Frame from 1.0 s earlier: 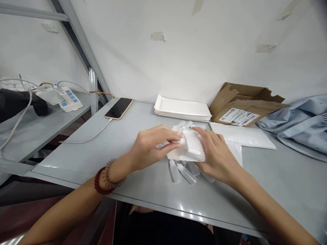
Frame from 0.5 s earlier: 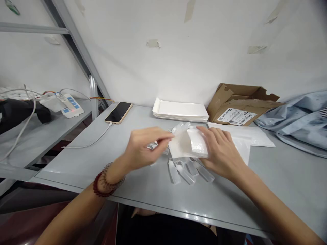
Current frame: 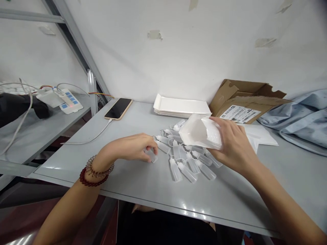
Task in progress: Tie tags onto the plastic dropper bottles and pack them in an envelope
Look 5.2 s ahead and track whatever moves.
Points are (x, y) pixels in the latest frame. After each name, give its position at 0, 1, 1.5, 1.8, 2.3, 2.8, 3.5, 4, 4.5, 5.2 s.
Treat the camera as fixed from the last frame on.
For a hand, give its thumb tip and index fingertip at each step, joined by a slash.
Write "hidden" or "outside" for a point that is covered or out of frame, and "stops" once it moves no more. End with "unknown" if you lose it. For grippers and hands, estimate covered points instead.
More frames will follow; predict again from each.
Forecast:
white bubble mailer envelope: (217, 135) (207, 147) (205, 148) (205, 149) (216, 136) (213, 141) (208, 149) (232, 126) (243, 165) (250, 170)
clear plastic dropper bottle: (152, 155) (172, 147) hidden hidden hidden hidden hidden hidden hidden hidden
clear plastic dropper bottle: (163, 146) hidden hidden hidden (156, 150) (146, 147) hidden hidden hidden hidden
left hand: (151, 160)/(155, 158) (177, 149)/(182, 144) (175, 146)/(177, 152) (179, 149)/(179, 157) (159, 144)/(154, 144) (149, 147)/(154, 138) (181, 152)/(186, 158) (165, 147)/(164, 141) (165, 150)/(164, 151) (168, 145)/(163, 147)
right hand: (208, 143)/(208, 121) (195, 150)/(190, 130) (193, 153)/(188, 132) (195, 154)/(187, 133) (208, 143)/(210, 121) (203, 147)/(202, 126) (197, 154)/(190, 133) (220, 136)/(231, 113) (239, 167)/(242, 128) (234, 147)/(225, 128)

